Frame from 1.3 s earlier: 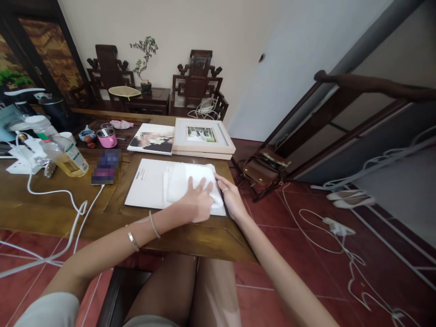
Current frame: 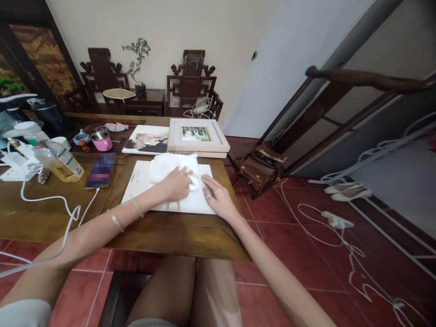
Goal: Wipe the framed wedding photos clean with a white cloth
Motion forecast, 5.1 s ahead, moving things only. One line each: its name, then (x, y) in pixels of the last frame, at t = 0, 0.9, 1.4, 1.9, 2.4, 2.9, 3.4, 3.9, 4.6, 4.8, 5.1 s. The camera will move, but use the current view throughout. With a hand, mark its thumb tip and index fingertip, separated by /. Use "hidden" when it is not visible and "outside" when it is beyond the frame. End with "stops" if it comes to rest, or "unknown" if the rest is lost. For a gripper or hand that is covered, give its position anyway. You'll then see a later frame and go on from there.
white cloth: (173, 170) (176, 185) (171, 168) (143, 176) (144, 180) (141, 191) (139, 167) (129, 193) (145, 169) (141, 192) (138, 186)
left hand: (187, 185)/(188, 186) (190, 207)/(193, 204) (185, 179)/(184, 183) (154, 192)/(155, 199) (152, 197)/(154, 205) (147, 210)/(152, 218) (147, 178)/(146, 185) (135, 213)/(140, 221) (156, 184)/(161, 189) (147, 211)/(157, 216) (147, 200)/(150, 208)

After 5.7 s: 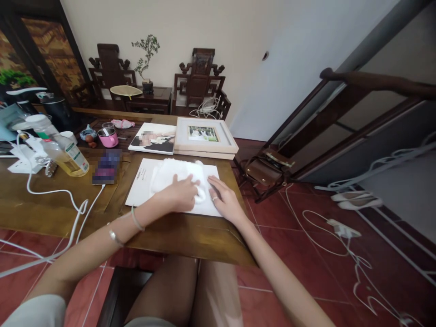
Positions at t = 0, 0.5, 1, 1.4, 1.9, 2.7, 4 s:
white cloth: (178, 179) (182, 167) (179, 208) (191, 178) (188, 216) (186, 163) (183, 201)
left hand: (190, 198)/(195, 199) (195, 181)/(200, 182) (197, 234)/(198, 231) (207, 199)/(208, 196) (211, 244)/(210, 238) (201, 173)/(200, 175) (201, 224)/(201, 219)
right hand: (211, 190)/(204, 179) (211, 190)/(204, 180) (211, 191)/(204, 179) (218, 184)/(213, 174) (219, 182)/(211, 178) (212, 190)/(205, 180) (212, 190)/(205, 180)

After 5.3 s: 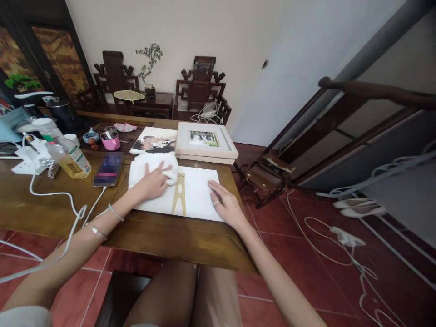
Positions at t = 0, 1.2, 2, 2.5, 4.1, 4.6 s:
white cloth: (153, 170) (144, 195) (183, 224) (118, 221) (126, 237) (126, 237)
dark wedding photo plaque with white back: (177, 193) (177, 193) (177, 193) (186, 203) (159, 210) (147, 207)
left hand: (166, 183)/(170, 185) (148, 213)/(157, 217) (194, 252)/(197, 249) (118, 232)/(135, 215) unknown
right hand: (211, 194)/(205, 184) (211, 193)/(205, 184) (225, 189)/(222, 177) (169, 249)/(165, 206) (178, 169)/(173, 174) (169, 172)/(173, 181)

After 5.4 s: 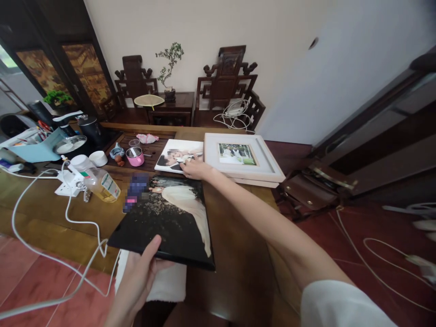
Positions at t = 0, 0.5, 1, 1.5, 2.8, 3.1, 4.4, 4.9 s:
white cloth: (158, 278) (158, 278) (158, 278) (158, 278) (158, 278) (158, 278) (158, 278) (161, 311)
dark wedding photo plaque with white back: (169, 218) (165, 190) (173, 172) (175, 175) (180, 173) stops
white wedding portrait plaque: (181, 155) (174, 146) (173, 146) (179, 150) (182, 153) stops
framed wedding photo with green garden background: (238, 154) (238, 154) (238, 154) (238, 154) (238, 155) (239, 153) (259, 248) (256, 247)
left hand: (160, 235)/(151, 221) (158, 207)/(148, 211) (171, 183)/(162, 184) (180, 178)/(177, 179) (186, 168)/(182, 176) (214, 158)/(202, 156) (207, 246)/(204, 241) (178, 293)/(179, 274)
right hand: (185, 173)/(183, 166) (185, 153)/(181, 147) (188, 152)/(181, 147) (183, 165)/(179, 156) (269, 168)/(270, 174) (271, 165)/(272, 170) (324, 291)/(317, 287) (320, 285)/(315, 285)

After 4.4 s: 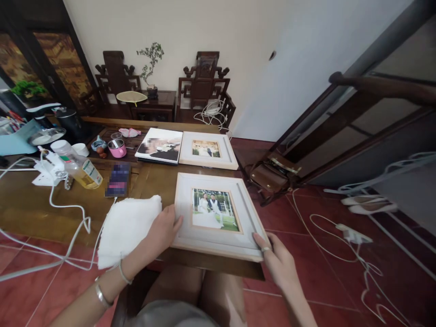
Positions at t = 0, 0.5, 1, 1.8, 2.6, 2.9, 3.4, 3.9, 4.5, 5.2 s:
white cloth: (128, 229) (131, 228) (133, 224) (144, 164) (165, 175) (156, 201) (161, 178) (157, 203) (161, 186) (163, 167)
framed wedding photo with green garden background: (215, 211) (214, 210) (210, 208) (197, 207) (189, 212) stops
left hand: (179, 216)/(177, 214) (152, 247)/(153, 234) (130, 255)/(145, 249) (143, 196)/(151, 192) (167, 188)/(174, 188) (162, 222)/(169, 221) (168, 194)/(176, 187) (168, 226)/(172, 223) (172, 204)/(175, 200) (171, 185)/(179, 179)
right hand: (256, 234)/(256, 236) (254, 231)/(254, 234) (240, 211)/(244, 206) (228, 210)/(228, 195) (221, 213)/(218, 198) (221, 213)/(219, 199) (217, 211)/(215, 195) (218, 210)/(212, 199) (217, 211)/(209, 197) (216, 213)/(209, 199)

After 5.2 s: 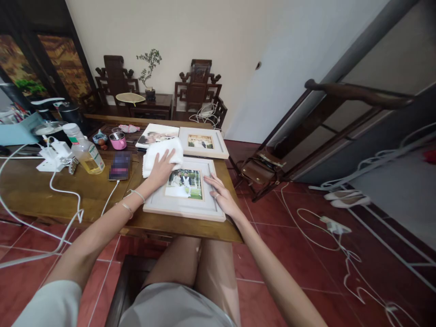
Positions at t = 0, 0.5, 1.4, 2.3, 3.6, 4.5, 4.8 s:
white cloth: (162, 155) (145, 153) (153, 160) (160, 159) (174, 197) (188, 182) (188, 205)
left hand: (169, 169)/(176, 166) (147, 148)/(148, 143) (159, 170)/(165, 167) (172, 172)/(175, 169) (187, 221)/(194, 217) (203, 204)/(207, 200) (201, 229)/(201, 228)
right hand: (210, 192)/(203, 179) (211, 193)/(203, 180) (211, 193)/(203, 180) (211, 193)/(203, 180) (209, 192)/(202, 180) (212, 184)/(208, 172) (209, 186)/(200, 181)

